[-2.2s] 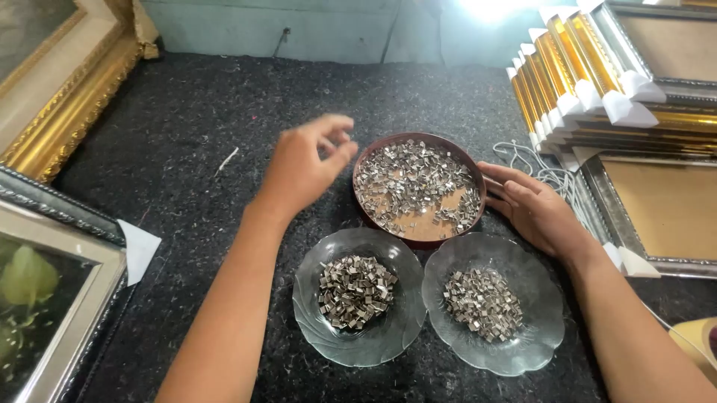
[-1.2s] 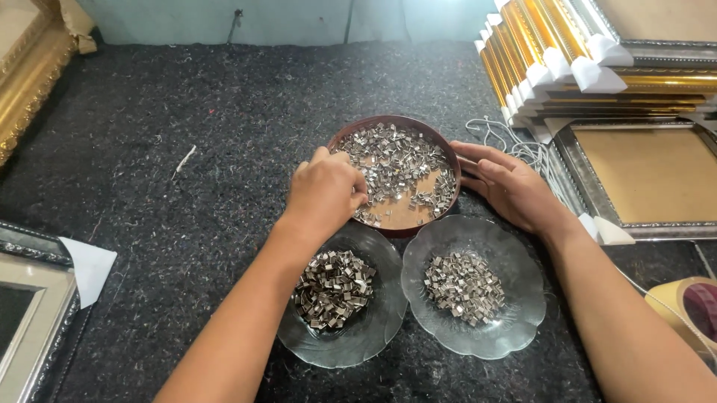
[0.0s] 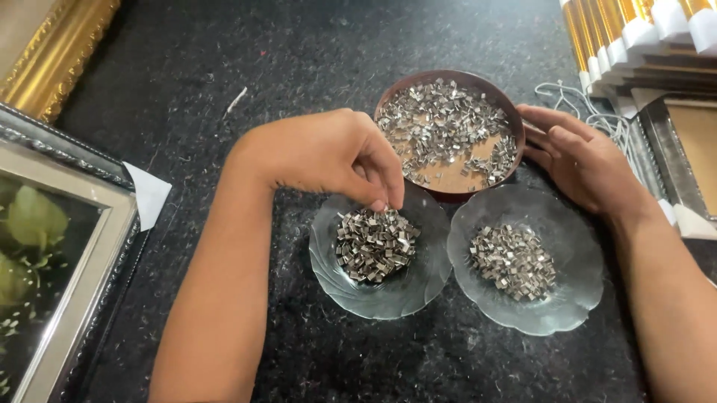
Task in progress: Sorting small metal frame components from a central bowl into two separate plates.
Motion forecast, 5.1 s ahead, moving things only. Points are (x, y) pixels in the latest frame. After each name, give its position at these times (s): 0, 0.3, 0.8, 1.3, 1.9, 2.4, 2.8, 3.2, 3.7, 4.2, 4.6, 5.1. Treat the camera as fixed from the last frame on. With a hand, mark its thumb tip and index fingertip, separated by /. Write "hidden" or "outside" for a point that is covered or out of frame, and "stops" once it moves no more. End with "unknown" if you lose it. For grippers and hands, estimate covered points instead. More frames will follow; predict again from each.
small silver metal clip: hidden hidden hidden hidden hidden (423, 159) (406, 194) hidden hidden hidden hidden hidden
left hand: (386, 211)/(396, 210) (372, 203)/(401, 205) (423, 152)/(433, 155) (424, 167)/(429, 166) (422, 171)/(425, 167) (420, 164)/(421, 154) (399, 193)/(419, 189) (379, 228)/(393, 233) (366, 230)/(380, 236) (355, 226)/(379, 219) (392, 226)/(391, 233) (531, 181)/(537, 184)

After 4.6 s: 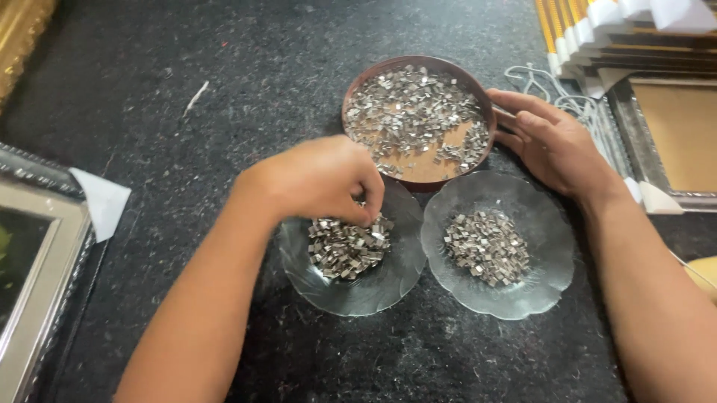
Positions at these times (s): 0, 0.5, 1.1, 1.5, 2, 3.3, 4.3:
left hand: (364, 217)/(363, 225) (498, 164)/(504, 167) (383, 122)/(389, 117) (390, 152)/(386, 148) (390, 149)/(384, 146) (348, 208)/(379, 184) (383, 145)/(380, 140)
right hand: (512, 118)/(487, 99) (523, 118)/(496, 99) (524, 112)/(498, 92) (525, 113)/(498, 91) (522, 111)/(497, 90) (512, 119)/(483, 99) (521, 114)/(496, 89)

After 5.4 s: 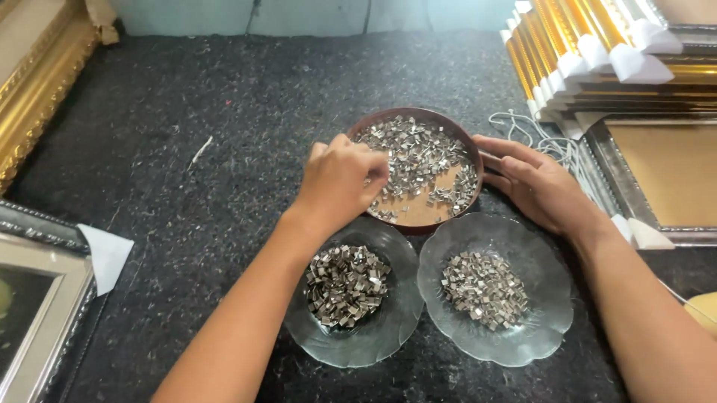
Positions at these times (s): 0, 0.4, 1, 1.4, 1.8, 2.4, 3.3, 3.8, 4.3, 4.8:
left hand: (382, 179)/(381, 182) (382, 196)/(382, 192) (348, 255)/(359, 256) (379, 170)/(381, 169) (377, 198)/(380, 195) (379, 197)/(384, 196) (376, 190)/(378, 186) (351, 237)/(353, 250) (378, 159)/(371, 165) (383, 193)/(385, 188)

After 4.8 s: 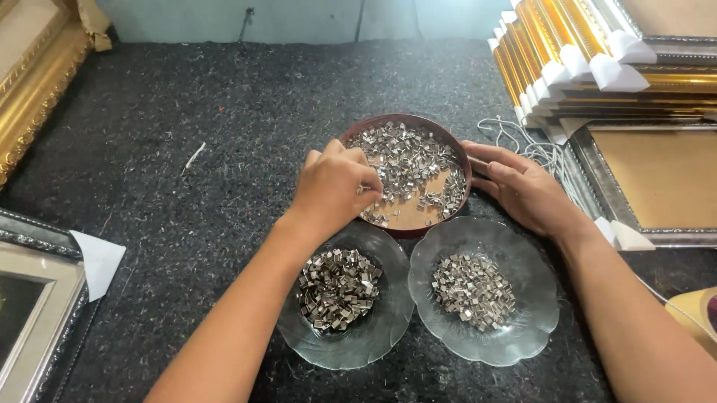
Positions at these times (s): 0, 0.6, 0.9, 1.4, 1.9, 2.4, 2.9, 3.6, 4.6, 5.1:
left hand: (373, 199)/(375, 194) (373, 193)/(373, 192) (441, 179)/(443, 182) (414, 187)/(413, 189) (369, 208)/(371, 205) (372, 211)/(375, 208) (460, 197)/(453, 195) (444, 214)/(440, 213) (403, 187)/(404, 182) (461, 198)/(467, 204)

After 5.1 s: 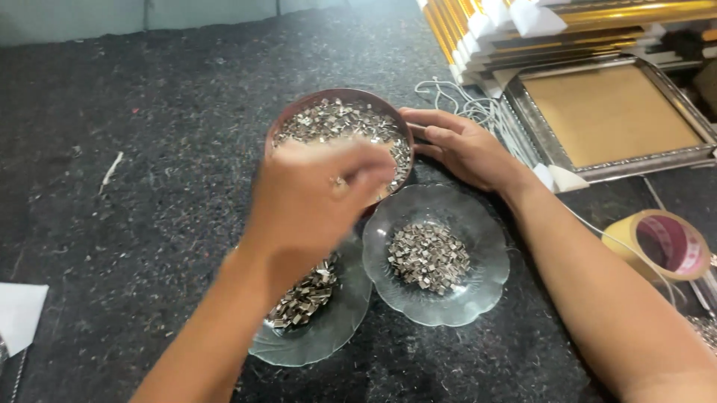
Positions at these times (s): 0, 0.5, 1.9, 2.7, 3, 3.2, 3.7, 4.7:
small silver metal clip: hidden hidden (325, 153) (313, 145) (321, 151) (320, 158) hidden hidden
left hand: (390, 166)/(398, 172) (371, 168)/(373, 161) (321, 161)/(329, 153) (311, 154)/(313, 141) (315, 156)/(322, 151) (318, 163)/(323, 155) (275, 242)/(300, 226) (277, 139)/(271, 114)
right hand: (425, 134)/(398, 118) (424, 134)/(398, 119) (422, 129)/(398, 113) (421, 130)/(397, 112) (420, 131)/(395, 113) (420, 131)/(396, 112) (415, 135)/(393, 118) (427, 114)/(411, 97)

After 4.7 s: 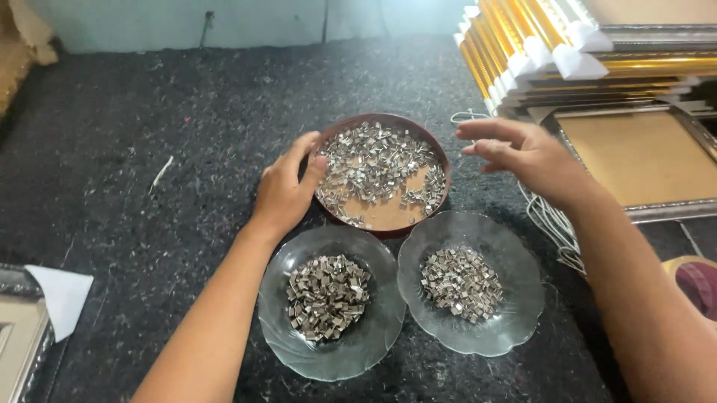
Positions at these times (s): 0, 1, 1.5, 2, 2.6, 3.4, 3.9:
right hand: (476, 148)/(459, 130) (396, 188)/(394, 183) (365, 250)/(353, 252) (387, 192)/(382, 186) (377, 204)/(381, 197) (503, 233)/(499, 245) (426, 189)/(426, 188)

